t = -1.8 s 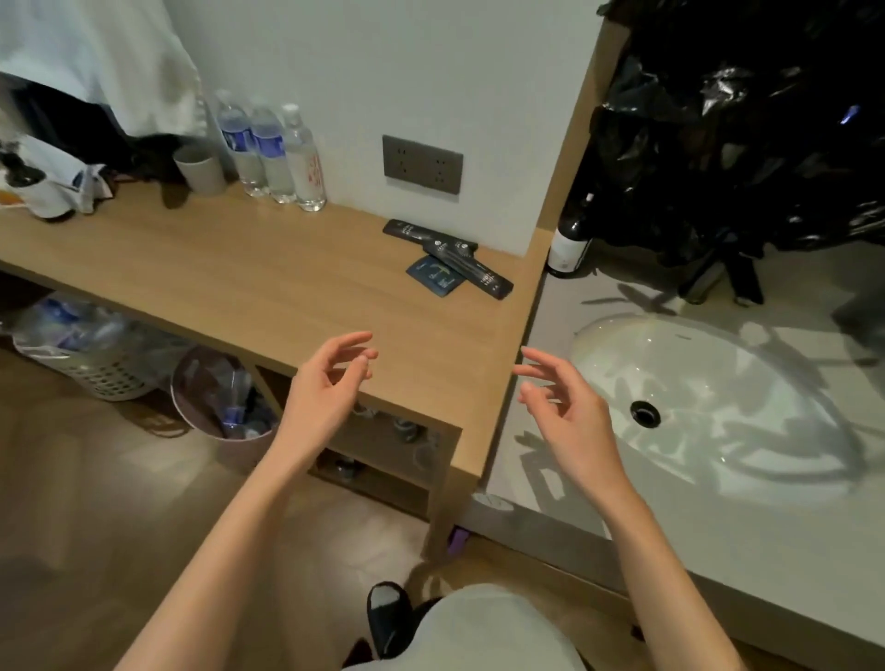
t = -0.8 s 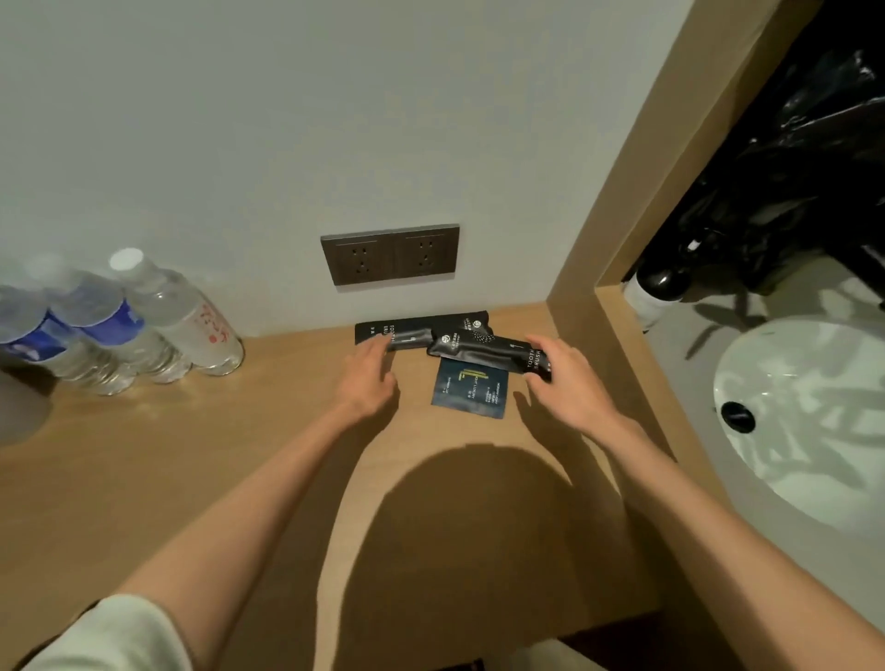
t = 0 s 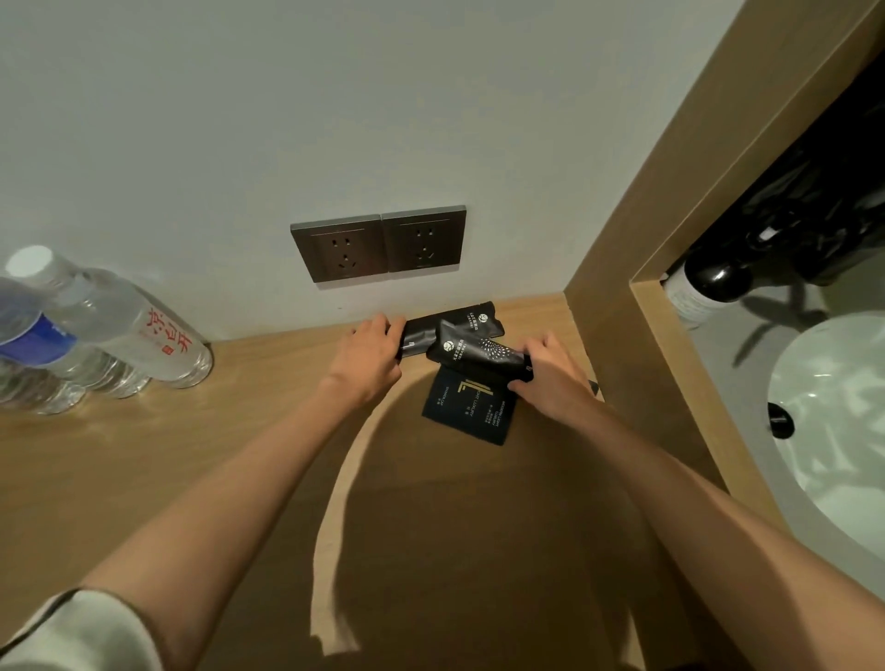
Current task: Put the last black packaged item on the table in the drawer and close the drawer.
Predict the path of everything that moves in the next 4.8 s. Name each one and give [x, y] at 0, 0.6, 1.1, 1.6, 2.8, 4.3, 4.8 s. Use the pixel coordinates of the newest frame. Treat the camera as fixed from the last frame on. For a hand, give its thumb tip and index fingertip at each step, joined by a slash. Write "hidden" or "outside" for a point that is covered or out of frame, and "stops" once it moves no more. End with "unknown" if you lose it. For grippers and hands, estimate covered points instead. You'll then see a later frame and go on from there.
black toothbrush packet: [509, 364] [535, 373] [674, 487] outside outside outside outside
black toothbrush packet: [426, 333] [421, 325] [493, 417] outside outside outside outside
left hand: [396, 358]/[399, 321] [379, 355]/[403, 312] [444, 456]/[467, 411] outside outside outside outside
right hand: [511, 383]/[516, 354] [533, 380]/[543, 366] [669, 512]/[697, 495] outside outside outside outside

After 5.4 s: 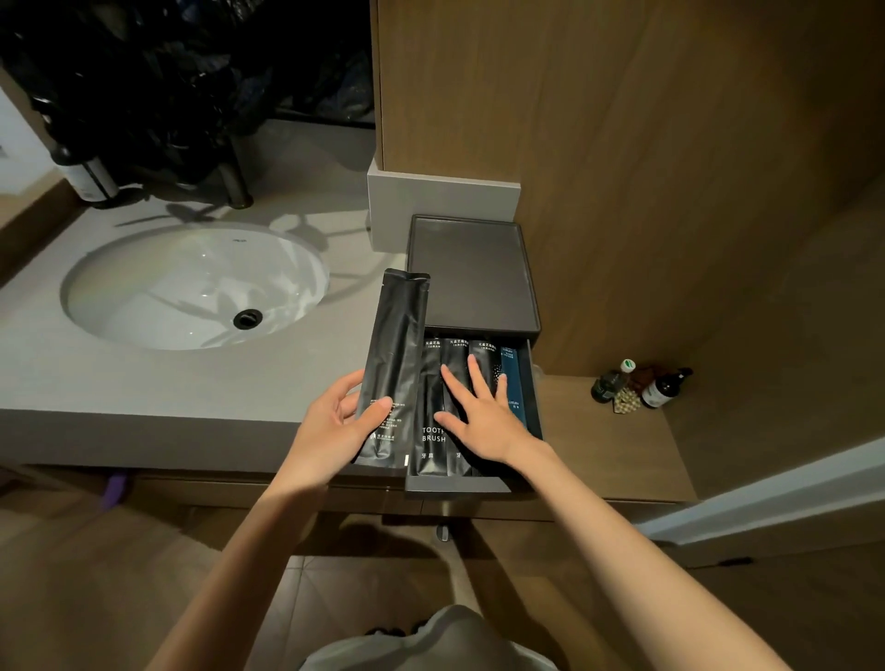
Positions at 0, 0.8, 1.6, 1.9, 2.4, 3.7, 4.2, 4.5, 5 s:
black toothbrush packet: [394, 368] [398, 374] [385, 379] [375, 382] [384, 387] [429, 383] [508, 362] [532, 364] [530, 384]
left hand: [389, 402]/[385, 368] [394, 409]/[389, 375] [383, 411]/[376, 376] [372, 419]/[362, 383] [380, 423]/[371, 391] [422, 412]/[415, 380] [477, 415]/[497, 371] [490, 426]/[521, 376] [494, 412]/[493, 386]
right hand: [437, 411]/[443, 363] [462, 472]/[452, 384] [440, 431]/[429, 424] [449, 435]/[447, 444] [439, 434]/[442, 444] [471, 415]/[476, 359] [526, 349]/[515, 350] [543, 354]/[531, 352] [547, 350]/[539, 340]

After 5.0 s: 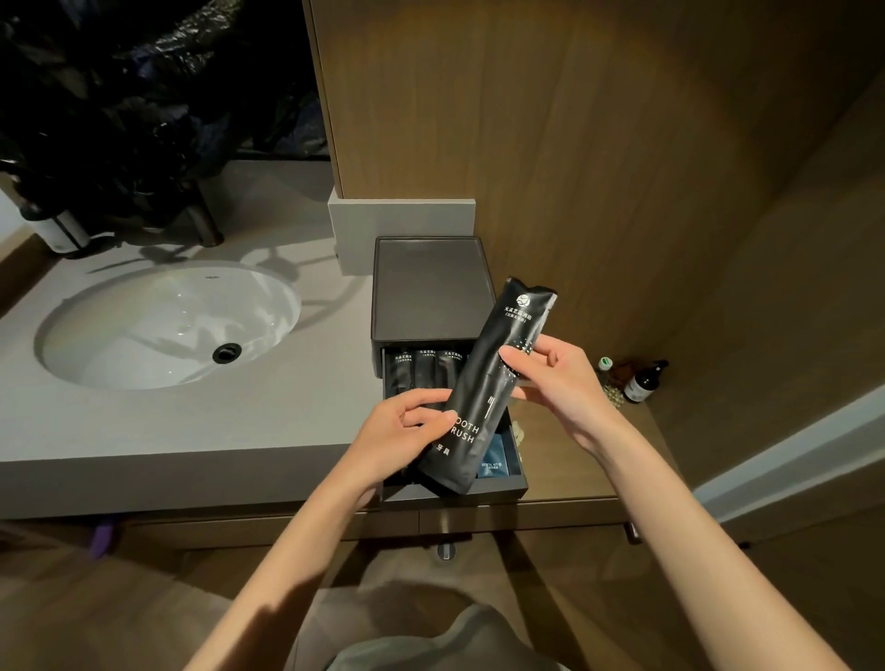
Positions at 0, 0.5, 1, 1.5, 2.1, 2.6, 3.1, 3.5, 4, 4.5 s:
black toothbrush packet: [488, 385] [463, 453] [474, 415] [482, 416] [482, 415] [481, 414] [476, 408] stops
left hand: [455, 415]/[456, 390] [453, 444]/[452, 430] [464, 404]/[457, 393] [479, 403]/[464, 380] [427, 458]/[433, 376] [443, 462]/[437, 374] [443, 457]/[428, 374] [436, 459]/[424, 374] [436, 452]/[419, 370] [340, 395]/[332, 355]
right hand: [501, 351]/[493, 342] [493, 394]/[496, 384] [511, 417]/[507, 394] [512, 428]/[505, 397] [459, 454]/[482, 370] [462, 447]/[481, 378] [462, 436]/[473, 387] [460, 436]/[471, 390] [465, 436]/[471, 390] [445, 390]/[437, 354]

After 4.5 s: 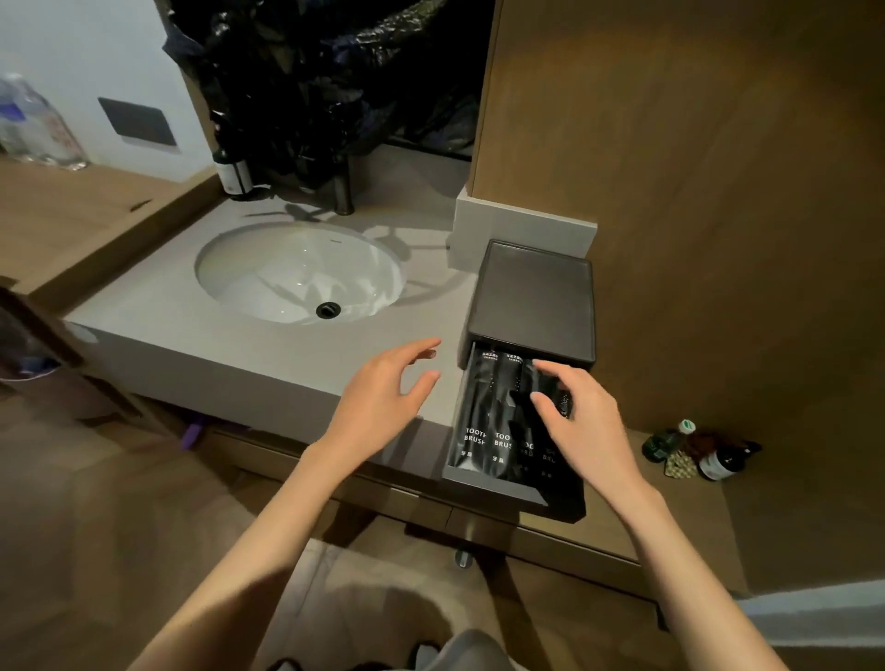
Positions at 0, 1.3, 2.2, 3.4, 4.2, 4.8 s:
small dark blue sachet: hidden outside [135, 196] [54, 138] outside [169, 433]
left hand: [439, 368]/[440, 331] outside [132, 206]/[139, 196] [64, 137]/[74, 140] outside [183, 393]/[203, 383]
right hand: [533, 394]/[533, 358] [6, 220]/[16, 202] [141, 216]/[176, 209] [72, 156]/[73, 155] outside [166, 486]/[175, 485]

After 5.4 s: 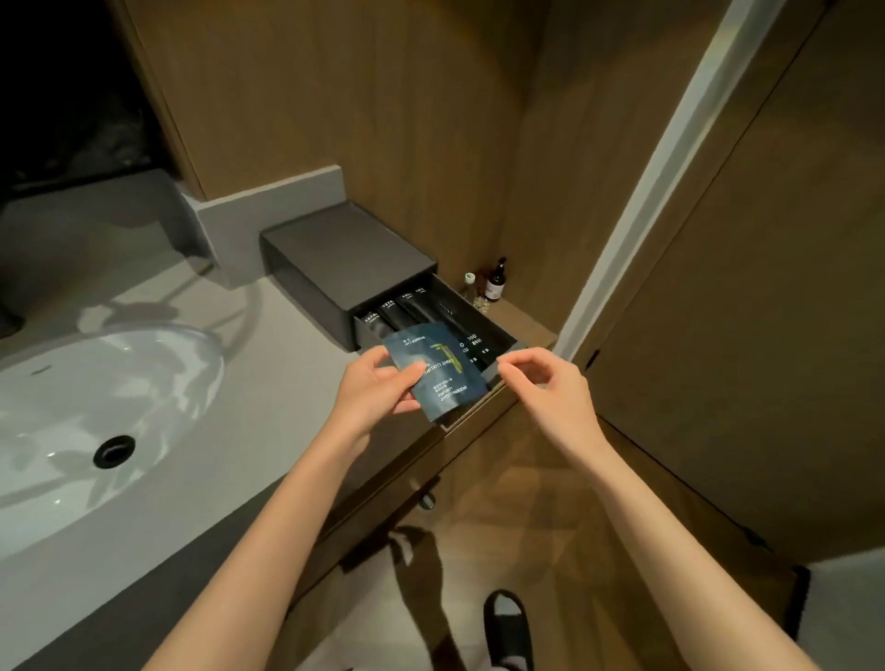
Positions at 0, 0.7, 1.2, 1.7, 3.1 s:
small dark blue sachet: [436, 369] [463, 340] [470, 341] [474, 338] hidden
dark gray amenity box drawer: [438, 346] [438, 346] [442, 343] [439, 343] [387, 318]
left hand: [423, 363]/[416, 351] [456, 335]/[433, 329] [470, 339]/[426, 339] [470, 405]/[453, 384] [360, 310]/[347, 272]
right hand: [503, 362]/[497, 359] [513, 355]/[502, 336] [511, 362]/[499, 347] [514, 361]/[495, 350] [419, 278]/[395, 261]

